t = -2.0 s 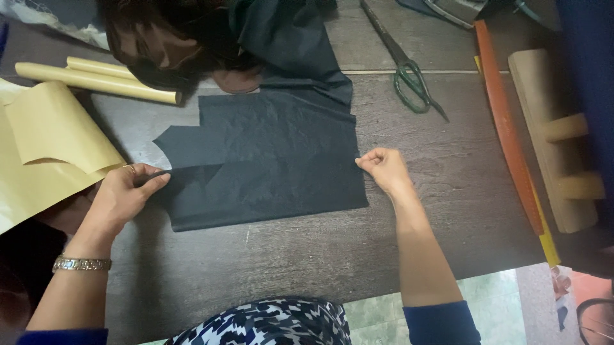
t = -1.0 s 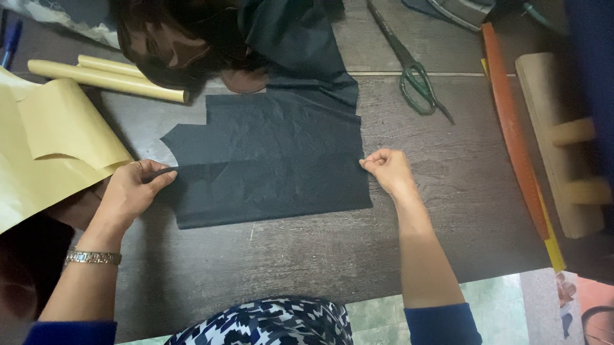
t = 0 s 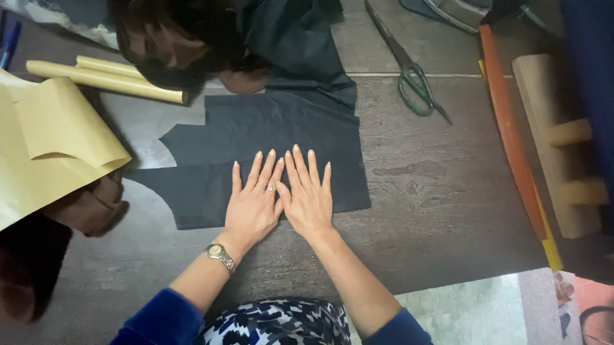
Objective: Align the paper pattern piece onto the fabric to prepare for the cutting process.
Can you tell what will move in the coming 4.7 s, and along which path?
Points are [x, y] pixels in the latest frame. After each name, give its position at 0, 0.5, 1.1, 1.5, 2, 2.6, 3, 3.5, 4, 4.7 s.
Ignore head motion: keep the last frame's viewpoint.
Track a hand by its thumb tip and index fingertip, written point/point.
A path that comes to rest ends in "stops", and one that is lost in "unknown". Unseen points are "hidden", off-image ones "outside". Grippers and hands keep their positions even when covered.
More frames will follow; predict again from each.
yellow paper pattern piece: [53, 144] [53, 144] [53, 144] [53, 144] [53, 144] [25, 182] [147, 189] [186, 187] [191, 170] [200, 171]
left hand: [285, 195]/[282, 161] [261, 196]/[249, 160] [298, 198]/[296, 164] [228, 193]/[210, 159] [115, 172]/[74, 163] [204, 200]/[195, 175] [231, 231]/[231, 220] [74, 227]/[44, 192] [65, 196]/[39, 156] [89, 196]/[59, 166]
right hand: [278, 183]/[287, 155] [330, 177]/[340, 151] [297, 183]/[303, 157] [328, 180]/[340, 155] [375, 166]/[379, 148] [229, 197]/[237, 150] [272, 175]/[275, 169] [310, 174]/[307, 163] [351, 169]/[356, 178] [348, 169]/[358, 167]

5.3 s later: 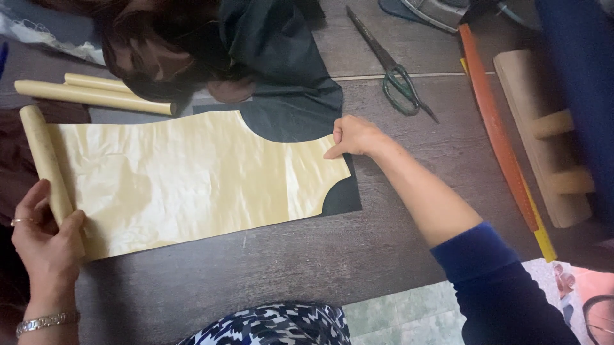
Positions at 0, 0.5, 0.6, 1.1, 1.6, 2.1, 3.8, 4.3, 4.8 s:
yellow paper pattern piece: [187, 182] [184, 181] [183, 181] [184, 181] [178, 183] [181, 178] hidden hidden [41, 184]
left hand: [78, 212]/[43, 184] [73, 212]/[40, 188] [74, 214]/[41, 188] [73, 213]/[40, 189] [61, 216]/[32, 191] [68, 210]/[33, 186] unknown
right hand: [327, 159]/[340, 143] [335, 171]/[329, 169] [329, 188]/[324, 173] [326, 199]/[333, 174] [321, 199]/[325, 175] [335, 177]/[345, 171] [366, 175]/[362, 178] [367, 179]/[368, 178] [366, 176]/[363, 182]

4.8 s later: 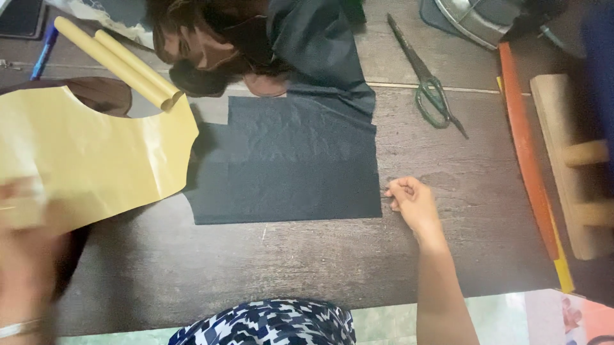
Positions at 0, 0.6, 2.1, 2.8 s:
left hand: [61, 204]/[37, 184] [178, 164]/[162, 130] [194, 176]/[192, 175] [189, 182]/[175, 173]
right hand: [391, 185]/[388, 190] [376, 165]/[375, 159] [376, 166]/[375, 161] [390, 204]/[382, 217]

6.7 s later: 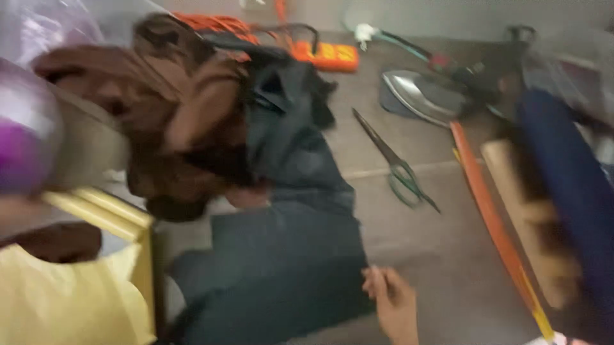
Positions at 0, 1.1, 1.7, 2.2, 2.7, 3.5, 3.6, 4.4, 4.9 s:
round tin with lilac top holding chalk: [48, 129] [454, 311] [446, 323] [448, 329] stops
left hand: [116, 224]/[83, 106] outside/[428, 272] outside outside outside outside outside outside outside
right hand: [377, 271]/[370, 288] [438, 304]/[437, 287] [448, 319]/[445, 304] [450, 322]/[445, 305] [455, 312]/[452, 299] [438, 307]/[438, 307] [440, 307]/[441, 308] outside outside

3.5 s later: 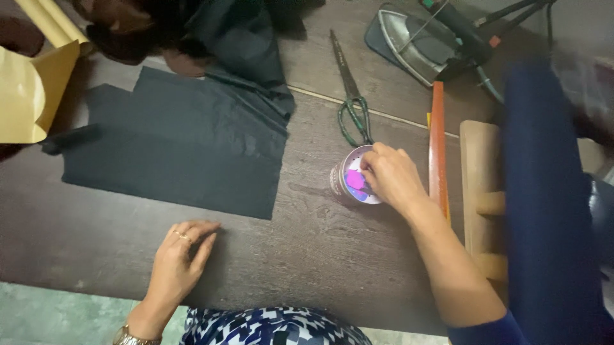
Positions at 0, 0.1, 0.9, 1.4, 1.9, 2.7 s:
small white chalk piece: hidden hidden [270, 206] hidden hidden [299, 215]
left hand: [213, 238]/[219, 227] [211, 238]/[217, 227] [179, 215]/[182, 206] [195, 198]/[198, 195] [205, 199]/[204, 197] [119, 172]/[124, 168]
right hand: [364, 172]/[364, 172] [366, 173]/[366, 173] [269, 214]/[266, 200] [240, 206]/[239, 201] [229, 208]/[228, 205] [301, 216]/[304, 215]

